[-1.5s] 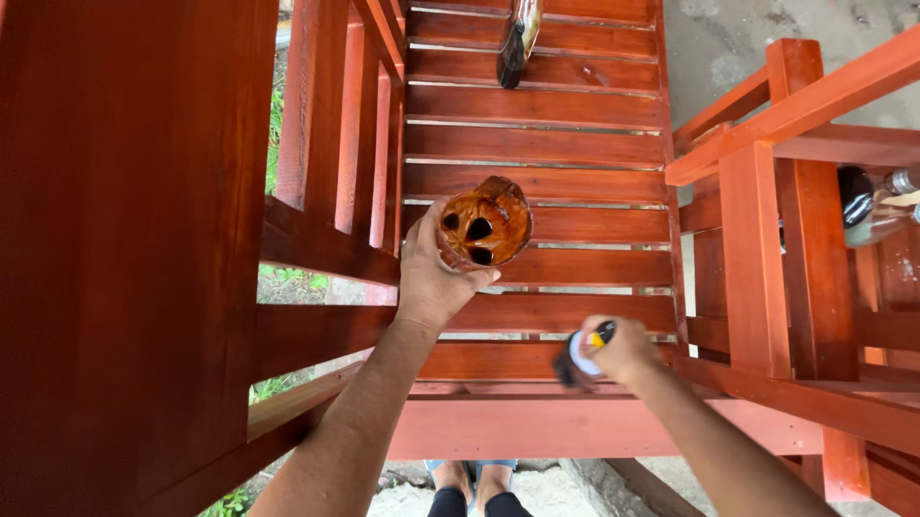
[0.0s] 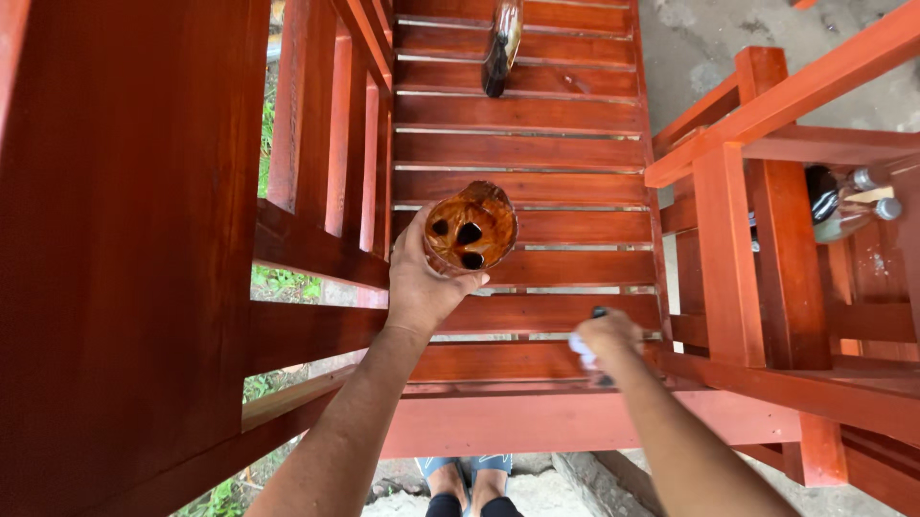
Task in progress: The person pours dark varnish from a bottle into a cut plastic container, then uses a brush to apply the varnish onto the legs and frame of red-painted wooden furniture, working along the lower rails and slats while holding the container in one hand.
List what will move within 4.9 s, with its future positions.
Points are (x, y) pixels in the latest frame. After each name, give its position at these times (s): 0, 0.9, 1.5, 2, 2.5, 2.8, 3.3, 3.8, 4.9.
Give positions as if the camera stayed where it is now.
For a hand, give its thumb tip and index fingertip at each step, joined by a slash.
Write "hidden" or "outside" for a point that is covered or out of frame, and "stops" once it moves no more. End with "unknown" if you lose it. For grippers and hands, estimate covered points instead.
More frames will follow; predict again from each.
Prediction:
cut plastic varnish container: (471, 230) (461, 229) (452, 225) (446, 222) (446, 224) (447, 225) (446, 226) (449, 231) (454, 220)
paintbrush with black and yellow handle: (589, 342) (599, 311) (435, 342) (430, 335) (434, 352) (455, 343) (595, 333) (609, 322) (516, 315)
left hand: (483, 279)/(429, 207) (478, 278)/(425, 205) (467, 271)/(405, 203) (465, 269)/(402, 202) (466, 267)/(406, 201) (461, 269)/(403, 205) (467, 270)/(410, 203) (467, 278)/(409, 209) (476, 268)/(413, 197)
right hand: (581, 332)/(591, 333) (588, 318)/(603, 301) (423, 340)/(422, 335) (415, 337)/(414, 321) (422, 355)/(424, 350) (452, 344)/(453, 334) (601, 330)/(592, 325) (619, 331)/(617, 318) (520, 316)/(514, 302)

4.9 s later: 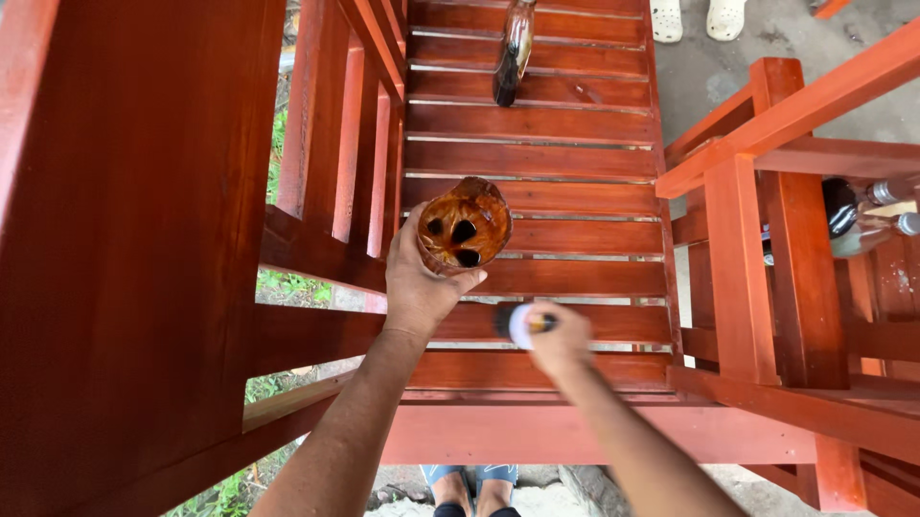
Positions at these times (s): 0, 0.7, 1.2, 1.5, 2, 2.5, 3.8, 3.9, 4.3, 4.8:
cut plastic varnish container: (463, 228) (457, 227) (442, 210) (448, 213) (465, 262) (474, 285) (539, 234) (546, 222) (506, 161) (477, 149)
paintbrush with black and yellow handle: (525, 325) (552, 330) (447, 309) (536, 295) (618, 232) (503, 284) (654, 217) (635, 211) (565, 95) (509, 89)
left hand: (484, 276)/(424, 205) (482, 273)/(419, 203) (471, 254)/(399, 191) (472, 258)/(404, 196) (485, 301)/(431, 232) (491, 314)/(462, 244) (532, 281)/(491, 203) (535, 277)/(499, 200) (526, 229)/(480, 170) (496, 227)/(455, 185)
right hand: (528, 325)/(523, 311) (555, 335)/(547, 330) (427, 303)/(430, 289) (532, 289)/(539, 281) (614, 232)/(630, 215) (493, 274)/(506, 259) (576, 239)/(581, 224) (564, 241)/(564, 228) (551, 166)/(553, 150) (540, 121)/(537, 116)

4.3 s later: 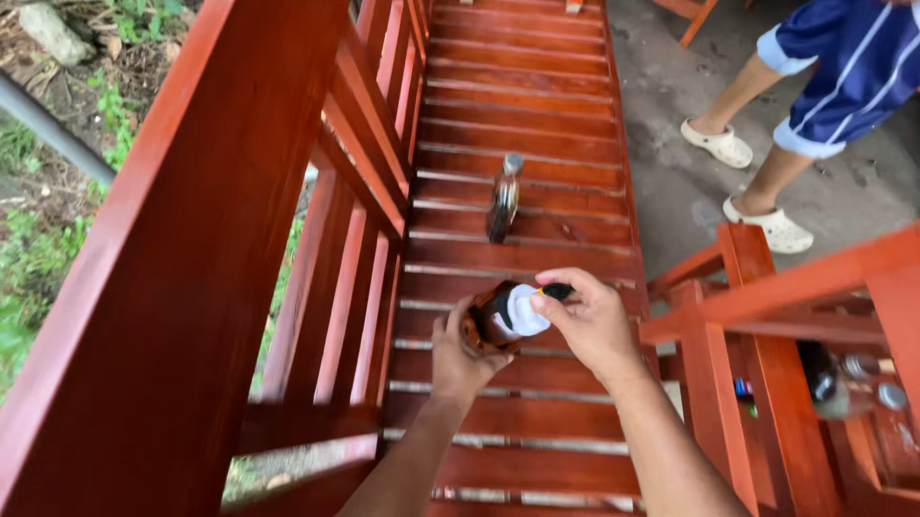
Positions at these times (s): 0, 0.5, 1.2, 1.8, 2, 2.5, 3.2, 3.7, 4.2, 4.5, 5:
cut plastic varnish container: (486, 323) (465, 293) (459, 300) (447, 279) (447, 279) (447, 279) (447, 279) (455, 287) (462, 293) stops
paintbrush with black and yellow handle: (528, 307) (490, 260) (466, 258) stops
glass varnish bottle with yellow label: (503, 203) (503, 203) (509, 207) (530, 258) (533, 304) (530, 306) (524, 308) (522, 319) (516, 338) (509, 337) (507, 332)
grey bottle cap: (512, 162) (512, 162) (520, 172) (552, 231) (546, 282) hidden hidden hidden hidden hidden hidden
left hand: (516, 354)/(473, 293) (488, 344)/(450, 300) (486, 363)/(425, 314) (412, 304)/(412, 289) (508, 285)/(503, 259) (554, 325)/(561, 321) (512, 299)/(523, 276) (497, 305)/(506, 281) (457, 288)/(448, 269) (453, 303)/(448, 281) (452, 302)/(446, 284)
right hand: (538, 301)/(540, 285) (530, 250)/(528, 244) (488, 222)/(533, 194) (530, 275)/(556, 254) (530, 328)/(548, 304) (520, 339)/(528, 335) (514, 342)/(529, 308) (519, 354)/(527, 313) (527, 369)/(523, 329) (525, 367)/(524, 334) (528, 358)/(524, 331)

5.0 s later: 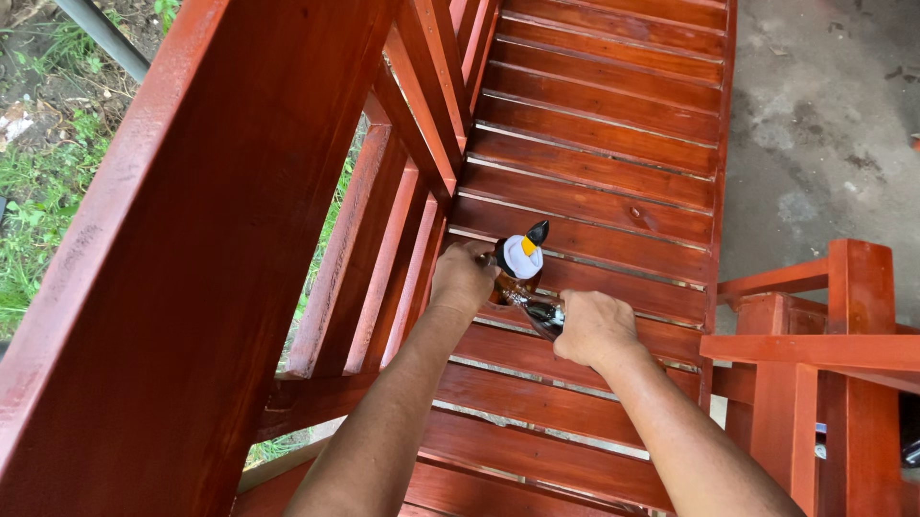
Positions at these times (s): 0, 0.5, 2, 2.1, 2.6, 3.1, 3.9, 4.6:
glass varnish bottle with yellow label: (552, 320) (553, 319) (556, 315) (556, 315) (551, 316) (553, 303) (571, 288) (617, 264)
grey bottle cap: hidden hidden hidden hidden hidden hidden (548, 246) (636, 223)
left hand: (494, 272)/(491, 251) (487, 274)/(488, 250) (490, 256)/(475, 260) (489, 261)/(478, 263) (508, 292)/(506, 274) (523, 287)/(534, 255) (580, 257)/(551, 262) (487, 264)/(470, 200)
right hand: (566, 343)/(566, 314) (569, 340)/(566, 314) (566, 329)/(562, 313) (569, 330)/(562, 312) (553, 339)/(555, 300) (543, 334)/(552, 286) (545, 308)/(572, 265) (600, 278)/(629, 249)

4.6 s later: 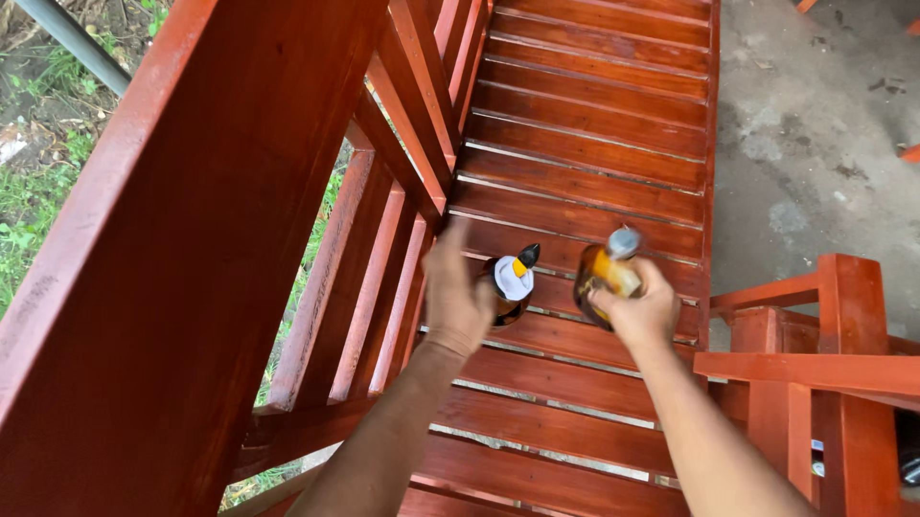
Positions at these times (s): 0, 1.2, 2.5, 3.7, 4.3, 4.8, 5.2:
cut plastic varnish container: (506, 302) (489, 300) outside hidden hidden hidden hidden
paintbrush with black and yellow handle: (513, 276) (513, 276) (536, 434) outside outside outside outside
glass varnish bottle with yellow label: (607, 281) (586, 246) stops
grey bottle cap: (622, 243) (613, 223) stops
left hand: (478, 281)/(460, 218) (514, 336)/(480, 273) (532, 456)/(515, 347) outside/(486, 458) outside outside/(483, 482) outside/(378, 431)
right hand: (593, 293)/(620, 263) (529, 323)/(527, 272) (532, 394)/(536, 350) outside outside outside/(695, 484) outside/(583, 494)

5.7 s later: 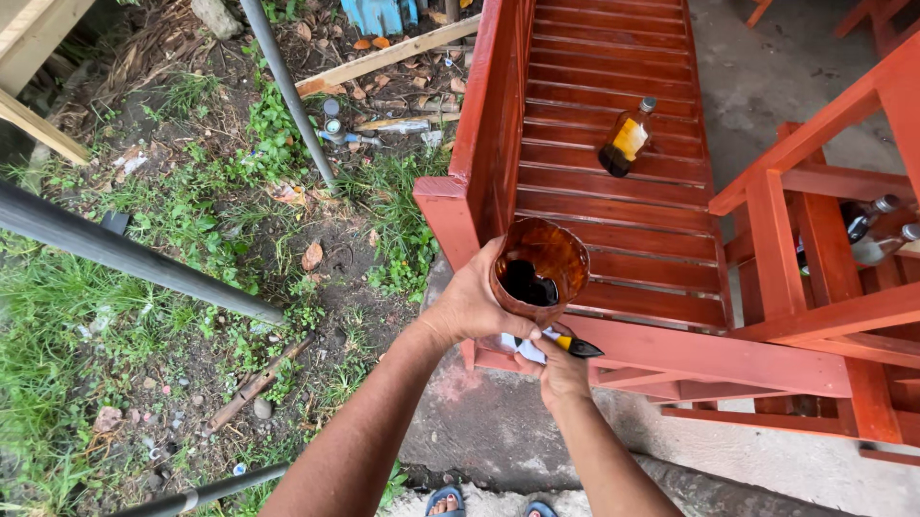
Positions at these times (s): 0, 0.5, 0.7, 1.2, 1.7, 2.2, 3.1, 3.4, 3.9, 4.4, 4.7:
cut plastic varnish container: (539, 270) (550, 273) (558, 272) (581, 281) (585, 290) (598, 292) (578, 293) (557, 292) (518, 292) (445, 294) (432, 292)
paintbrush with black and yellow handle: (538, 342) (598, 344) (661, 355) (783, 378) (682, 383) (781, 388) (680, 361) (611, 358) (543, 361) (524, 348) (510, 336)
left hand: (537, 338)/(530, 237) (550, 338)/(544, 245) (559, 333)/(548, 245) (580, 340)/(568, 252) (586, 349)/(574, 264) (600, 354)/(591, 266) (576, 353)/(570, 263) (554, 352)/(544, 261) (518, 358)/(507, 257) (444, 363)/(445, 261) (433, 359)/(428, 265)
right hand: (530, 320)/(536, 308) (592, 332)/(609, 319) (655, 342)/(675, 328) (774, 369)/(786, 353) (649, 407)/(656, 385) (753, 389)/(749, 377) (649, 376)/(648, 362) (582, 374)/(584, 358) (532, 350)/(535, 337) (524, 337)/(539, 325) (511, 323)/(525, 315)

